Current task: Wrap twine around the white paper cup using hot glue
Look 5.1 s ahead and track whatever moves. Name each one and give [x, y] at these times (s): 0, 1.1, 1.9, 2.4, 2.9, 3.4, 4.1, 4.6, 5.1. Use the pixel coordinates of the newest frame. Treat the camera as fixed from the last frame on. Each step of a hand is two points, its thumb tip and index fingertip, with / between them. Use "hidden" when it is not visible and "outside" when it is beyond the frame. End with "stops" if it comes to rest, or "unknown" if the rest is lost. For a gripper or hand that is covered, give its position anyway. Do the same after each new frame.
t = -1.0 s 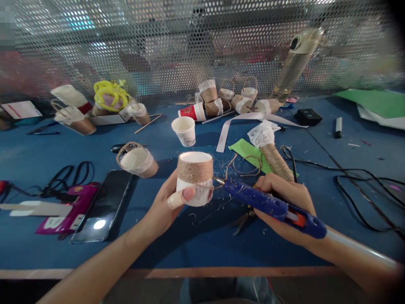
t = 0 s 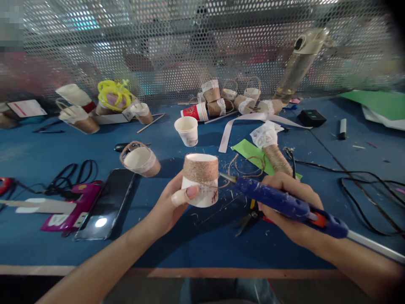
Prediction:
white paper cup partly wrapped in twine: [201, 180] [211, 186] [215, 190] [216, 193] [216, 189] [221, 191] [225, 187] [223, 191] [223, 194]
blue hot glue gun: [288, 205] [282, 181] [268, 179] [263, 179] [268, 175] [267, 189] [279, 180] [273, 182] [268, 183]
left hand: [194, 189]/[208, 172] [211, 192]/[214, 170] [212, 199]/[219, 175] [212, 201]/[223, 175] [216, 192]/[216, 169] [222, 202]/[219, 174] [207, 177]/[204, 176] [208, 182]/[207, 180] [208, 180]/[206, 178]
right hand: [257, 201]/[273, 207] [243, 189]/[249, 188] [238, 190]/[246, 186] [236, 192]/[248, 187] [239, 184]/[242, 180] [232, 212]/[243, 189] [238, 197]/[252, 175] [238, 201]/[249, 178] [238, 205]/[247, 183]

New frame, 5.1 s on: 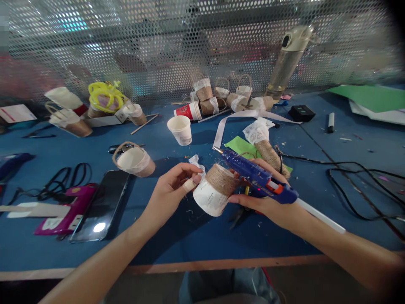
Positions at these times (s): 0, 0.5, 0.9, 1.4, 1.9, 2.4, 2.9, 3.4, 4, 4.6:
white paper cup partly wrapped in twine: [216, 189] [215, 191] [215, 191] [216, 190] [216, 190] [214, 186] [205, 184] [197, 184] [192, 178] [192, 177]
blue hot glue gun: [258, 177] [257, 178] [256, 179] [255, 179] [254, 179] [255, 185] [256, 189] [255, 181] [268, 202] [267, 204]
left hand: [201, 177]/[200, 175] [198, 176]/[196, 170] [193, 174]/[196, 175] [195, 179]/[202, 179] [198, 180]/[202, 178] [211, 196]/[209, 166] [210, 196]/[203, 160] [197, 199]/[193, 154] [196, 191]/[186, 151] [195, 189]/[184, 151]
right hand: [231, 199]/[238, 177] [230, 202]/[238, 179] [230, 204]/[238, 181] [229, 203]/[239, 182] [230, 203]/[240, 181] [228, 199]/[239, 183] [231, 201]/[242, 187] [234, 187]/[241, 180] [245, 199]/[260, 202] [248, 201]/[262, 202]

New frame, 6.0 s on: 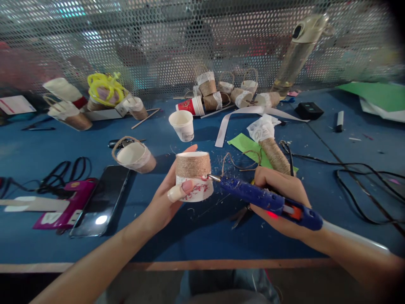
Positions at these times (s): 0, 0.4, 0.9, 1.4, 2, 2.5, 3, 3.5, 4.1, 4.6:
white paper cup partly wrapped in twine: [194, 177] [195, 175] [195, 173] [194, 174] [193, 175] [199, 178] [206, 179] [208, 182] [211, 185] [213, 187]
blue hot glue gun: [269, 201] [270, 200] [270, 199] [270, 197] [270, 197] [282, 186] [269, 181] [266, 169] [262, 168] [260, 170]
left hand: [190, 180]/[193, 150] [190, 179]/[192, 150] [188, 176]/[196, 150] [186, 175]/[189, 144] [183, 175]/[191, 144] [191, 181]/[199, 154] [202, 183]/[203, 156] [206, 186]/[204, 154] [209, 191]/[208, 159] [209, 191]/[211, 157]
right hand: [251, 198]/[267, 200] [250, 198]/[266, 201] [251, 198]/[267, 202] [250, 198]/[265, 202] [252, 198]/[265, 201] [252, 185]/[262, 190] [233, 194]/[244, 185] [234, 184]/[240, 191] stops

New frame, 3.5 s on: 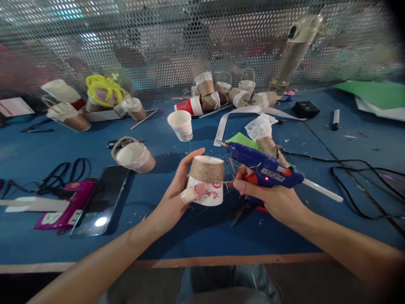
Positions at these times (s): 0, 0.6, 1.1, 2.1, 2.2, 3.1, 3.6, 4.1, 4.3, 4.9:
white paper cup partly wrapped in twine: [206, 180] [210, 183] [212, 185] [207, 180] [203, 179] [198, 176] [195, 176] [196, 174] stops
blue hot glue gun: [263, 166] [259, 166] [257, 168] [267, 177] [268, 178] [308, 208] [283, 201] [275, 208] [274, 204] [273, 207]
left hand: [205, 184]/[203, 152] [207, 189]/[206, 157] [207, 189]/[209, 156] [211, 191]/[207, 154] [204, 191]/[202, 152] [197, 188]/[203, 157] [194, 189]/[198, 159] [202, 190]/[196, 155] stops
right hand: [232, 182]/[238, 189] [230, 183]/[237, 186] [230, 184]/[239, 186] [231, 186]/[243, 182] [232, 187]/[243, 181] [254, 202]/[273, 196] [254, 196]/[269, 201] [255, 199]/[269, 203] stops

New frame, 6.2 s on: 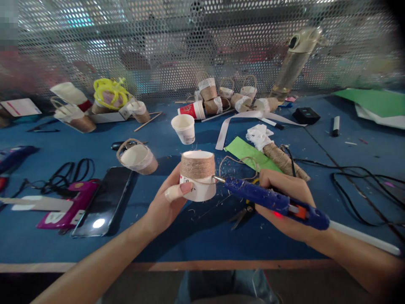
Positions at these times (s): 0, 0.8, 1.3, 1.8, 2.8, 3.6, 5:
white paper cup partly wrapped in twine: [197, 176] [201, 175] [199, 175] [205, 179] [208, 181] [213, 190] [218, 191]
blue hot glue gun: [275, 202] [275, 204] [275, 201] [288, 188] [281, 176] [271, 174] [263, 190]
left hand: [191, 182]/[201, 159] [189, 178]/[202, 161] [188, 175]/[199, 154] [195, 181]/[202, 157] [207, 188]/[203, 157] [209, 195]/[210, 164] [209, 190]/[217, 167]
right hand: [254, 199]/[272, 205] [254, 200]/[273, 205] [255, 199]/[273, 204] [255, 185]/[263, 191] [240, 190]/[249, 189] [238, 186]/[247, 184] [230, 217]/[237, 171]

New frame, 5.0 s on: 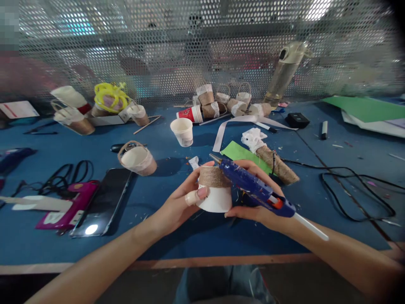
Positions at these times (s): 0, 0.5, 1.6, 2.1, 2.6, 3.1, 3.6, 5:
white paper cup partly wrapped in twine: [215, 189] [217, 185] [222, 176] [222, 176] [227, 170] [223, 176] [220, 183] [201, 177]
blue hot glue gun: [256, 187] [259, 187] [258, 182] [259, 183] [263, 180] [256, 190] [259, 196] [303, 187]
spool of jute twine: [277, 165] [277, 165] [277, 165] [277, 165] [277, 165] [277, 165] [277, 165] [269, 153]
left hand: [206, 188]/[214, 168] [194, 174]/[198, 180] unknown
right hand: [225, 214]/[232, 170] [228, 208]/[238, 175] [230, 197]/[240, 180] [230, 197]/[241, 181] [234, 189]/[248, 179] [229, 199]/[244, 188] [228, 207]/[243, 192] [259, 193]/[272, 183]

